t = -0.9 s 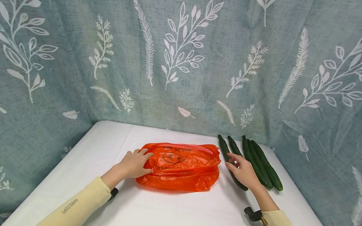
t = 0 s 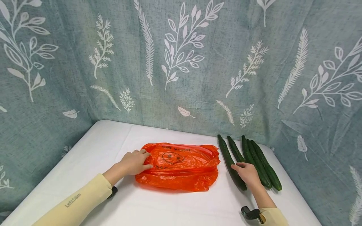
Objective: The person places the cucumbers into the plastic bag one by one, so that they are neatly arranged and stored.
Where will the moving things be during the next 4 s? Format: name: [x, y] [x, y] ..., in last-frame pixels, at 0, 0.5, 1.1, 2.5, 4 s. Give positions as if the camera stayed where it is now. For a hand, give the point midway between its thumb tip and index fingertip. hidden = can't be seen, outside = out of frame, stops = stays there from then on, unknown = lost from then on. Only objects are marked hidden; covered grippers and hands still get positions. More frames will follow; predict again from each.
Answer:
long green cucumber: [230, 163] [230, 163] [230, 164] [229, 163] [218, 145]
right hand: [236, 162] [236, 166] [235, 167] [236, 166] [229, 151]

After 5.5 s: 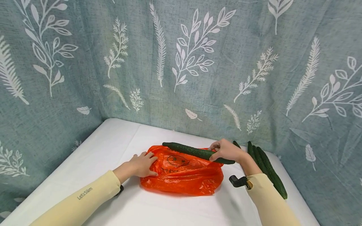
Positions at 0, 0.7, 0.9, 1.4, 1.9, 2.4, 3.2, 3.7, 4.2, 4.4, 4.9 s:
long green cucumber: [198, 153] [191, 155] [190, 154] [189, 158] [189, 161] [189, 161] [189, 157] stops
right hand: [212, 155] [205, 156] [203, 155] [202, 159] [202, 162] [202, 163] [206, 160] [215, 162] [216, 162] [217, 163] [219, 164]

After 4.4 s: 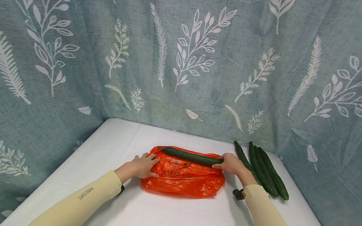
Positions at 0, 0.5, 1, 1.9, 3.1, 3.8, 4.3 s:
right hand: [218, 163] [219, 164] [221, 164] [219, 159] [223, 159] [224, 159] [220, 162]

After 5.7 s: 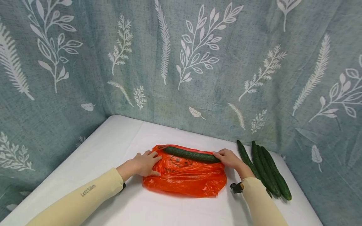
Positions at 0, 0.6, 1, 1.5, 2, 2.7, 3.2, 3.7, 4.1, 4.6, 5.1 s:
right hand: [217, 153] [223, 155] [224, 156] [225, 161] [226, 161] [228, 165] [228, 164] [229, 162] [223, 160] [213, 162] [215, 156]

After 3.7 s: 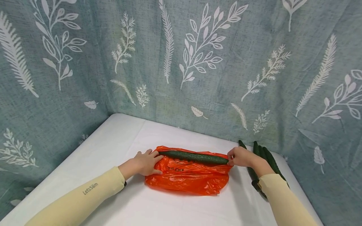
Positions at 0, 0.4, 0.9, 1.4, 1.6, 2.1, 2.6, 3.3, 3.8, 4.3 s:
right hand: [231, 162] [225, 160] [215, 162] [217, 155] [217, 156] [219, 158] [222, 160] [222, 155] [234, 152] [249, 156]

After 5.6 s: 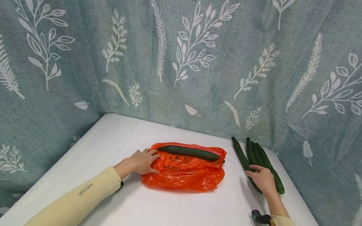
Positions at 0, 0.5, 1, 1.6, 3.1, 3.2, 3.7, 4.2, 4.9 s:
right hand: [250, 167] [231, 159] [209, 151] [194, 151] [188, 147] [188, 147] [189, 148] [200, 151] [200, 150]

